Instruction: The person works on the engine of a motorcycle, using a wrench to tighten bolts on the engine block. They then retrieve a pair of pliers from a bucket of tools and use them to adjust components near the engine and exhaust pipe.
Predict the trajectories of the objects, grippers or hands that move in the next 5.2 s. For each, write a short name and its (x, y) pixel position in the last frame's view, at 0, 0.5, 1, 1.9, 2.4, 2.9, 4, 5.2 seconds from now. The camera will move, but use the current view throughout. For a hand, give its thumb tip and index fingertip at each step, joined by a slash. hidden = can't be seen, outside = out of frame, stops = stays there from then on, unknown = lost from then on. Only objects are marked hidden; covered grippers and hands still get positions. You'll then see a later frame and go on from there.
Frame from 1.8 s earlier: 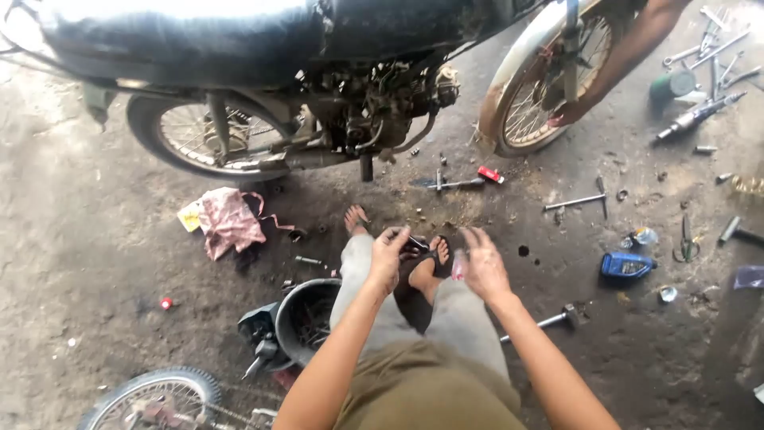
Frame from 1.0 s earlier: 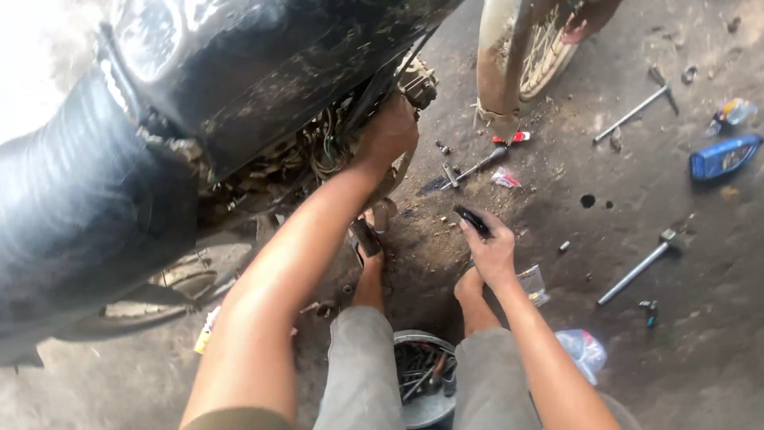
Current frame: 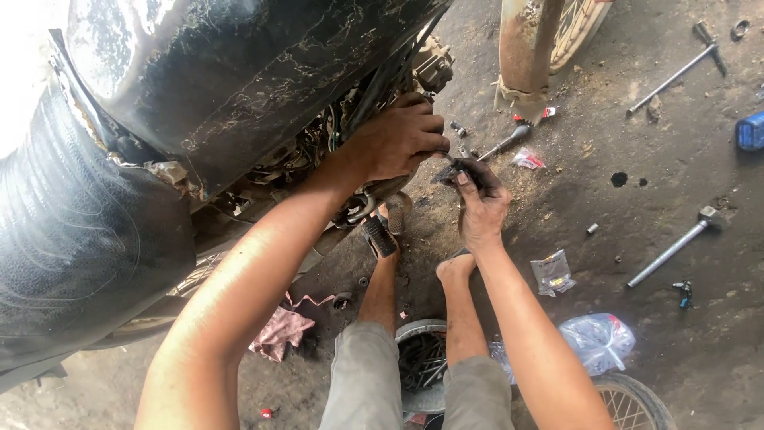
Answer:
black spark plug cap: (468, 170) (464, 167) (457, 163) (456, 160) (454, 161) (467, 154) (460, 163) (460, 164)
left hand: (444, 156)/(440, 149) (443, 156)/(432, 154) (438, 154)/(433, 148) (422, 152)/(440, 139) (419, 147)/(431, 140) (429, 145)/(439, 138) (427, 150)/(439, 140) (424, 141)/(436, 139)
right hand: (459, 172)/(461, 162) (454, 164)/(460, 157) (452, 152)/(445, 160) (459, 154)/(446, 158) (453, 156)/(454, 168) (457, 160)/(461, 149) (464, 161)/(466, 147) (467, 166)/(462, 143)

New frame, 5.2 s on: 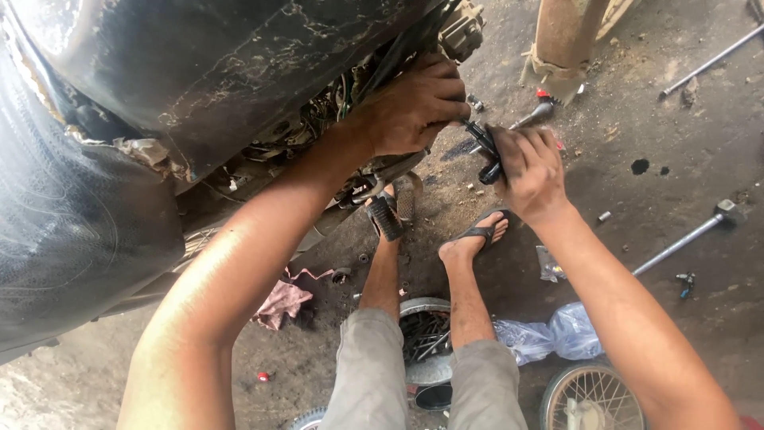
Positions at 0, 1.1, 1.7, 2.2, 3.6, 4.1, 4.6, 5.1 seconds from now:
black spark plug cap: (488, 149) (497, 145) (499, 136) (498, 142) (496, 143) (501, 130) (488, 130) (492, 131)
right hand: (496, 153)/(493, 125) (530, 144)/(531, 114) (485, 140)/(536, 99) (525, 117)/(485, 154) (522, 114)/(470, 139) (490, 122)/(482, 151) (486, 121)/(490, 108) (491, 110)/(472, 138)

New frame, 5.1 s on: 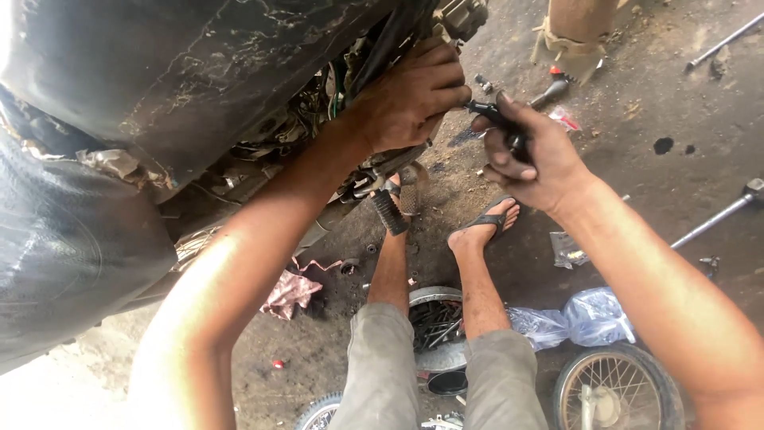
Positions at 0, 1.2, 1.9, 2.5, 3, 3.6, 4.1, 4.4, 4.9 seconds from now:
black spark plug cap: (501, 122) (495, 92) (478, 56) (464, 51) stops
left hand: (452, 106)/(465, 101) (450, 90)/(455, 89) (423, 150)/(426, 133) (425, 144)/(424, 127) (423, 147)/(424, 131) (430, 165)/(428, 151) (432, 169)/(428, 158) stops
right hand: (500, 98)/(479, 131) (495, 95)/(502, 81) (482, 54)/(478, 41) (466, 44)/(465, 37) (467, 44)/(468, 39) (467, 43)/(471, 43) (478, 39)/(479, 51) (475, 41)/(477, 51) (472, 53)/(468, 29)

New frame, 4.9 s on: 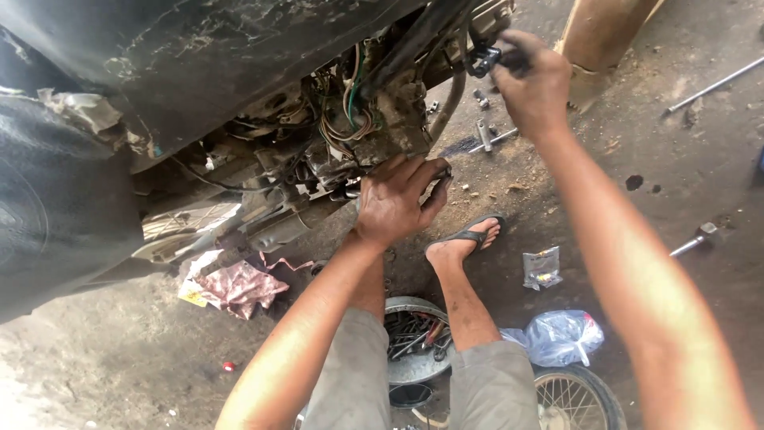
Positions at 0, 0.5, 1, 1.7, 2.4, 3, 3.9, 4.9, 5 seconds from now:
reddish-brown spark plug cap with plug: hidden hidden hidden hidden hidden hidden (432, 180) (461, 321) (473, 325)
left hand: (448, 177)/(445, 167) (446, 175)/(440, 165) (442, 174)/(435, 166) (437, 170)/(433, 167) (437, 170)/(435, 166) (442, 172)/(437, 167) (443, 178)/(432, 173) (461, 319)/(461, 310) (474, 327)/(474, 315)
right hand: (496, 63)/(497, 37) (499, 50)/(503, 59) (492, 47)/(494, 56) (489, 55)/(484, 64) (489, 46)/(483, 60) (488, 44)/(485, 63) (425, 59)/(448, 26) unknown

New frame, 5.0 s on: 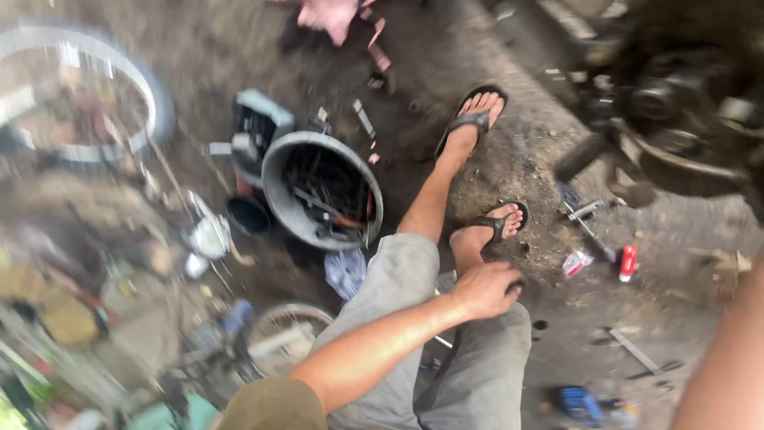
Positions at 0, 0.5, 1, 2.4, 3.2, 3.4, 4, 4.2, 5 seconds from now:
reddish-brown spark plug cap with plug: (514, 285) (393, 272) (336, 257) (333, 228) stops
adjustable wrench: hidden hidden (303, 214) (303, 214) (306, 229) (299, 229) (275, 228) stops
left hand: (521, 289)/(519, 282) (396, 271)/(402, 265) (302, 219)/(300, 214) (314, 214)/(310, 207) (338, 236)/(333, 232) (333, 240)/(328, 237) (323, 213)/(321, 205) (330, 198)/(326, 188) (342, 199)/(343, 187)

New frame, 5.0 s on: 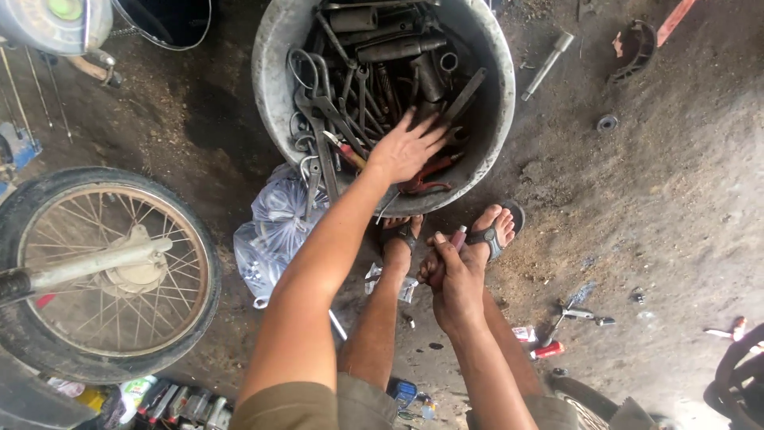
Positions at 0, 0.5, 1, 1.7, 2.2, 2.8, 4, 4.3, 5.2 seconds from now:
reddish-brown spark plug cap with plug: (454, 242) (453, 242) (468, 234) (387, 298) (352, 205) (351, 134) (331, 127) (285, 118) outside
adjustable wrench: (321, 143) (316, 122) (320, 146) (320, 146) (320, 146) (320, 146) (320, 146) (320, 146) hidden
left hand: (429, 157)/(443, 140) (379, 163)/(359, 151) (409, 206)/(408, 194) (360, 264)/(381, 287) (319, 176)/(339, 176) (320, 126)/(345, 115) (310, 122)/(329, 96) (292, 105)/(292, 87) outside
right hand: (437, 234)/(433, 243) (438, 234)/(432, 242) (452, 225)/(444, 233) (484, 205)/(483, 217) outside outside outside outside outside

